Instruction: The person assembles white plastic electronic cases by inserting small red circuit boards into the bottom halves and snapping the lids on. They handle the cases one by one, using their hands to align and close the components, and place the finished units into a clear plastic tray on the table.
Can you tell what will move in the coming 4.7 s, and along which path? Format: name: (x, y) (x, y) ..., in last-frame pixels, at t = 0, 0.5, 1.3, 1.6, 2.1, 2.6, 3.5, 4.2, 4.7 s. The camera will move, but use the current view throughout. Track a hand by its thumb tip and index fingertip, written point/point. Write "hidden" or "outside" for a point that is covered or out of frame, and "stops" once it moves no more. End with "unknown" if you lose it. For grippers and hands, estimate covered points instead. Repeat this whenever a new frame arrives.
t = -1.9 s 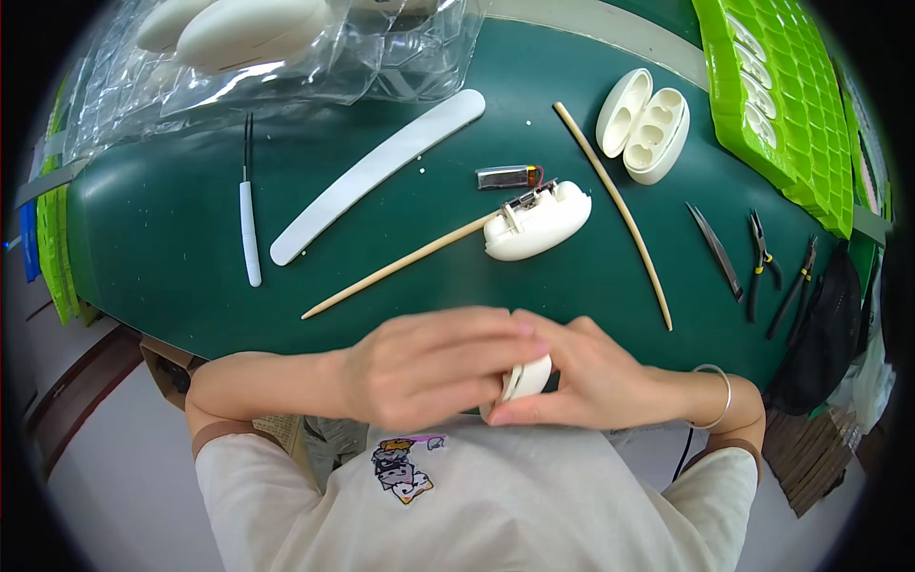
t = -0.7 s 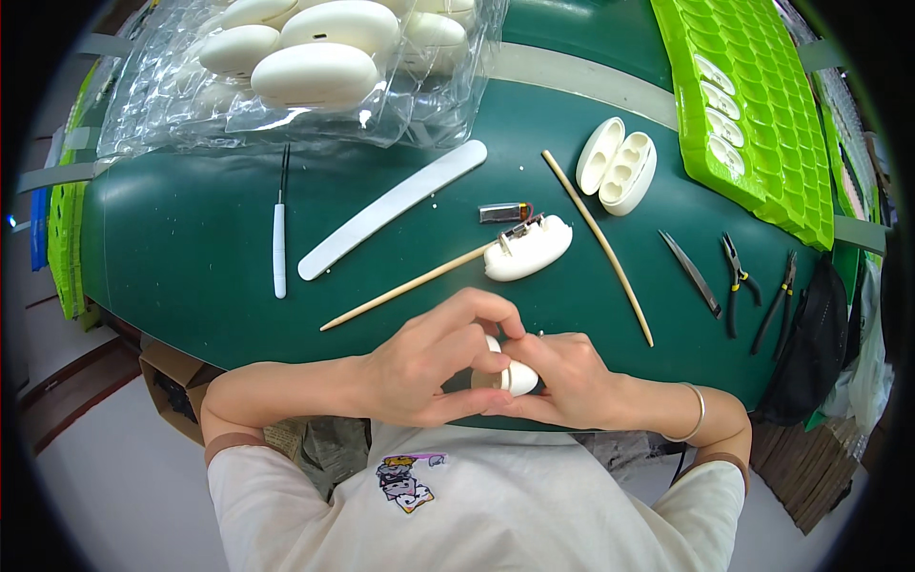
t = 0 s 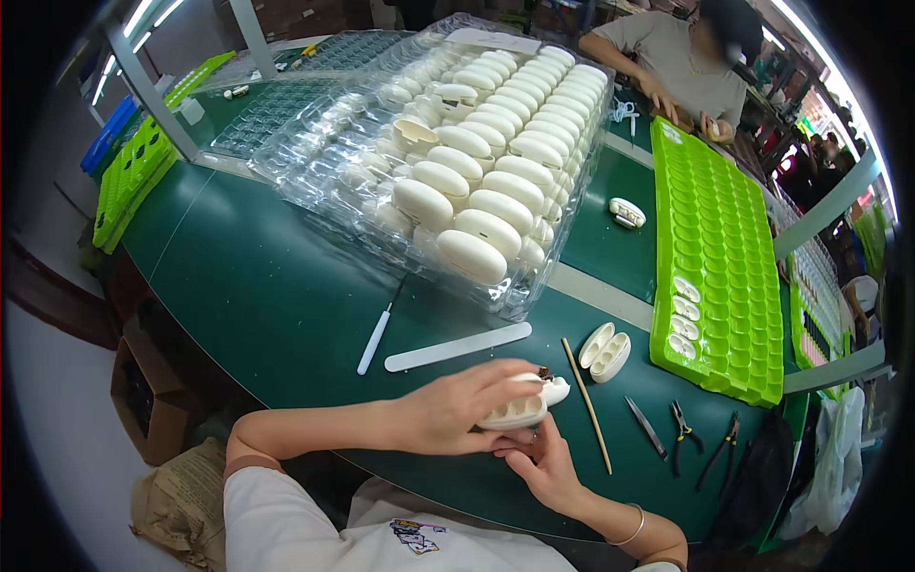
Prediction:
white hinged earbud case: (515, 408) (462, 361) stops
white hollow case shell: (415, 132) (415, 132) (539, 247) (592, 329) (588, 350) (589, 358) (547, 377) (557, 382) (578, 384)
left hand: (500, 432)/(541, 391) (421, 212)/(435, 199) (522, 272)/(549, 239) (581, 390)/(608, 305) (605, 379)/(593, 313) (563, 384)/(589, 270) (555, 368)/(558, 342) (537, 333)/(546, 326) (537, 379)/(545, 360)
right hand: (507, 449)/(517, 409) (513, 444)/(505, 425) (589, 362)/(592, 298) (602, 379)/(627, 342) (586, 371)/(614, 353) (587, 387)/(616, 371) (551, 399)/(603, 346) (571, 397)/(630, 348) (589, 406)/(640, 374)

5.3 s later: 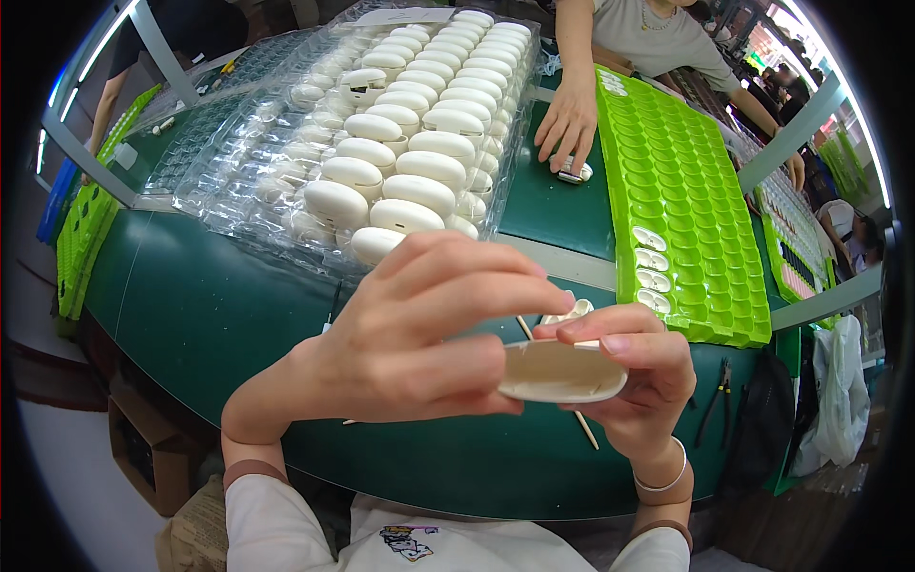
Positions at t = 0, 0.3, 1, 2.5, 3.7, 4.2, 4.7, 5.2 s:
white hollow case shell: (559, 372) (562, 353) (590, 342) (562, 306) (536, 326) (580, 331) (578, 322) (576, 309)
left hand: (512, 394)/(464, 367) (510, 350)/(485, 307) (467, 288)/(450, 279) (512, 417)/(511, 382) (549, 235)/(542, 177) (531, 228)/(534, 203) (589, 358)/(589, 280) (525, 258)/(560, 266)
right hand: (550, 405)/(597, 343) (552, 391)/(598, 328) (572, 357)/(614, 300) (561, 345)/(610, 289) (513, 362)/(534, 342) (554, 383)/(606, 351) (549, 346)/(599, 314) (563, 368)/(599, 329)

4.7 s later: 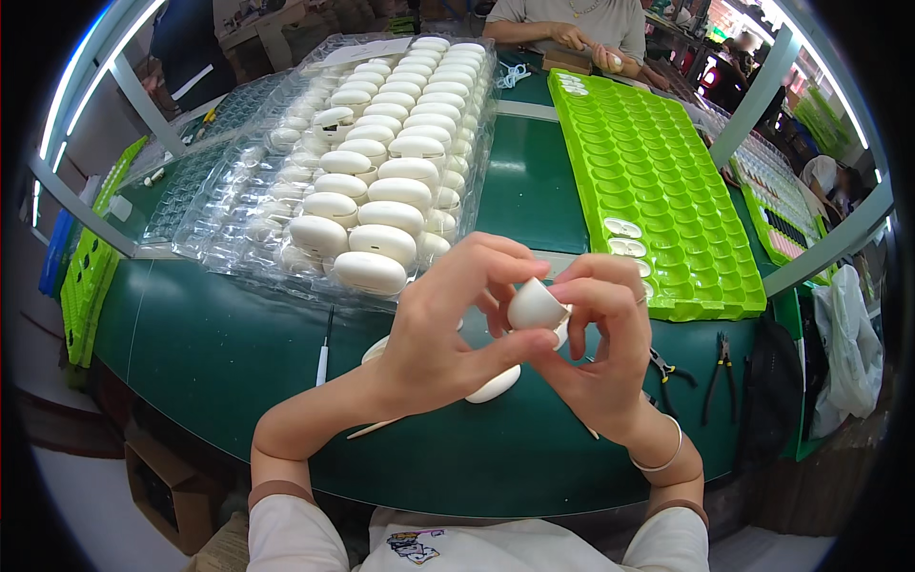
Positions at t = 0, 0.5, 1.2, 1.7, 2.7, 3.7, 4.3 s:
white hollow case shell: (536, 307) (528, 295) (542, 299) (545, 327) (548, 321) (526, 308) (527, 315)
left hand: (548, 338)/(537, 267) (464, 253)/(509, 259) (483, 252)/(516, 288) (516, 276)/(540, 318) (499, 306)/(500, 275) (537, 378)/(520, 239) (541, 311)/(531, 277)
right hand: (518, 336)/(554, 298) (530, 353)/(556, 311) (562, 328)/(569, 304) (523, 354)/(560, 342) (632, 287)/(579, 325) (566, 277)/(528, 286) (504, 361)/(523, 327)

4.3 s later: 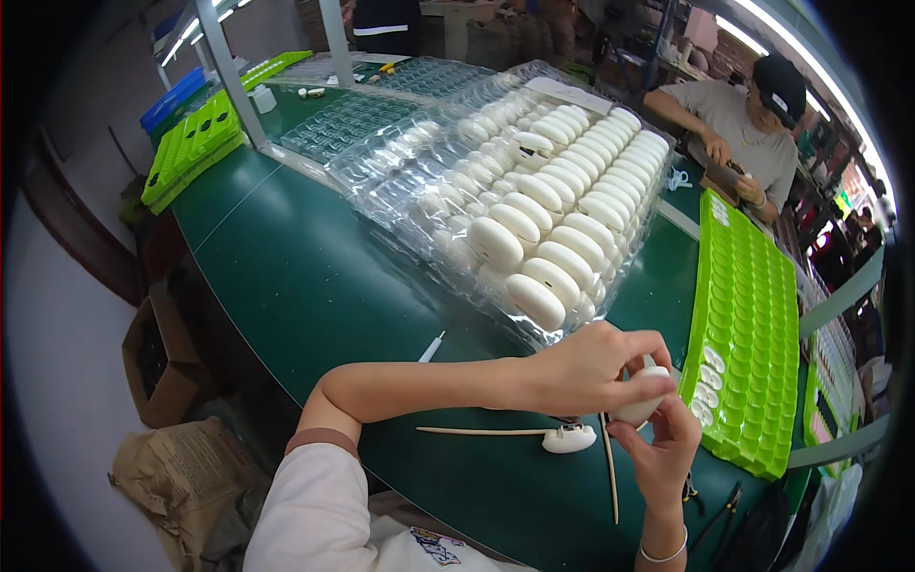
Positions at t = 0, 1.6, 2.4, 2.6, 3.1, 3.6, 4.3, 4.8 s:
white earbud case with red circuit board: (495, 243) (495, 243) (493, 244) (488, 242) (636, 436) (633, 417) (534, 510) (528, 515)
left hand: (660, 398)/(657, 368) (316, 133)/(314, 125) (482, 246)/(497, 225) (474, 252)/(492, 228) (626, 428)/(643, 412) (596, 418)/(636, 415) (520, 513)/(523, 498) (516, 511)/(522, 501)
right hand: (603, 425)/(630, 404) (495, 441)/(496, 417) (529, 431)/(539, 403) (556, 439)/(568, 410) (656, 459)/(674, 360) (618, 459)/(670, 377) (528, 516)/(536, 496) (528, 516)/(534, 506)

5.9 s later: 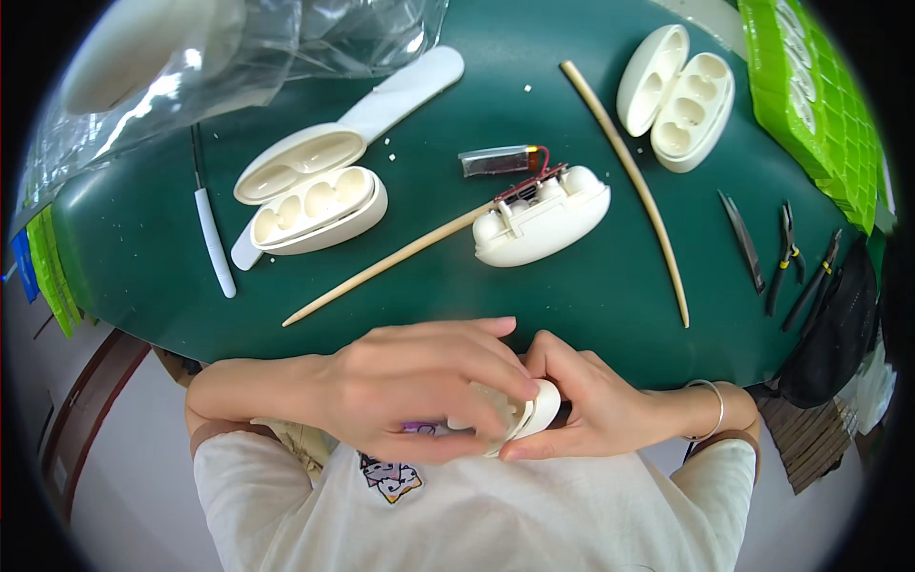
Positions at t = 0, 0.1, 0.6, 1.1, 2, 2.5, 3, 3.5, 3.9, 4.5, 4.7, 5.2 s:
white earbud case with red circuit board: (518, 410) (522, 405) (494, 391) (495, 389) hidden hidden (487, 416) (446, 352) (467, 293) (522, 249) (521, 258) (532, 293)
white hollow case shell: hidden hidden hidden hidden hidden hidden (534, 412) (533, 380) (517, 328) stops
left hand: (485, 444)/(492, 428) (488, 441)/(502, 421) (496, 361)/(492, 355) (501, 366)/(496, 359) (497, 369)/(476, 354) (481, 371)/(454, 350) (451, 363)/(465, 345) (456, 278)/(463, 268) (415, 239)/(429, 230) (499, 315)/(492, 150) (491, 331)/(495, 152) (519, 364)/(498, 278)
right hand: (505, 458)/(523, 391) (503, 446)/(522, 380) (494, 411)/(511, 334) (493, 411)/(533, 400) (488, 409)/(510, 383) (496, 400)/(509, 376) (505, 459)/(515, 406) (543, 412)/(511, 359) (546, 336)/(550, 231) (575, 270)/(533, 207) (581, 270)/(532, 216) (530, 342)/(553, 252)

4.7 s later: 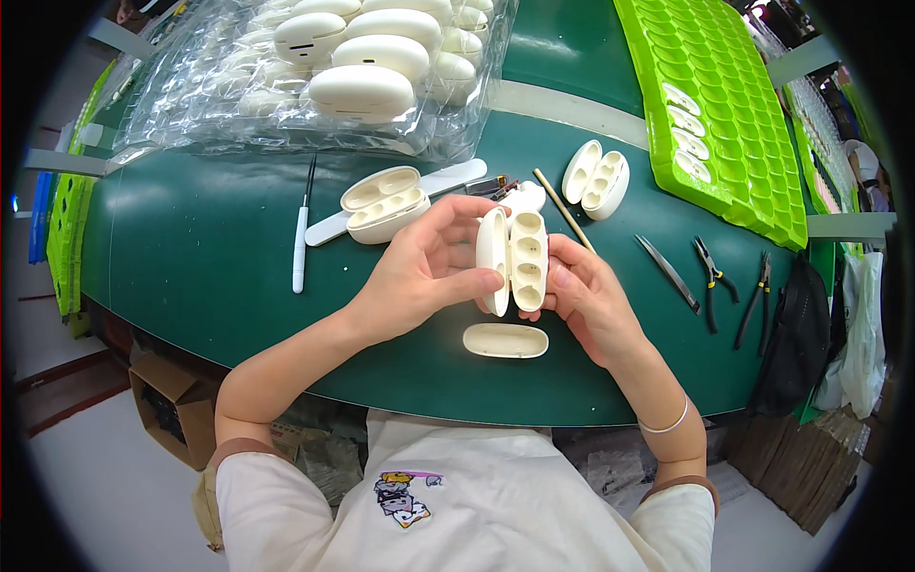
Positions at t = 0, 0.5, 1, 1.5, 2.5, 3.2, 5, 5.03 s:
white earbud case with red circuit board: (513, 262) (520, 270) (511, 282) (498, 295) (508, 299) (509, 328) (496, 344) (496, 344)
left hand: (500, 281)/(501, 209) (514, 326)/(507, 226) (512, 342)/(492, 239) (505, 358)/(479, 248) (497, 354)/(496, 249) (494, 358)/(486, 275) (491, 350)/(495, 272) (491, 354)/(495, 271)
right hand: (546, 266)/(518, 251) (521, 310)/(530, 263) (516, 331)/(500, 267) (521, 333)/(503, 293) (518, 351)/(538, 326) (539, 361)/(523, 323) (541, 338)/(513, 316) (541, 338)/(513, 316)

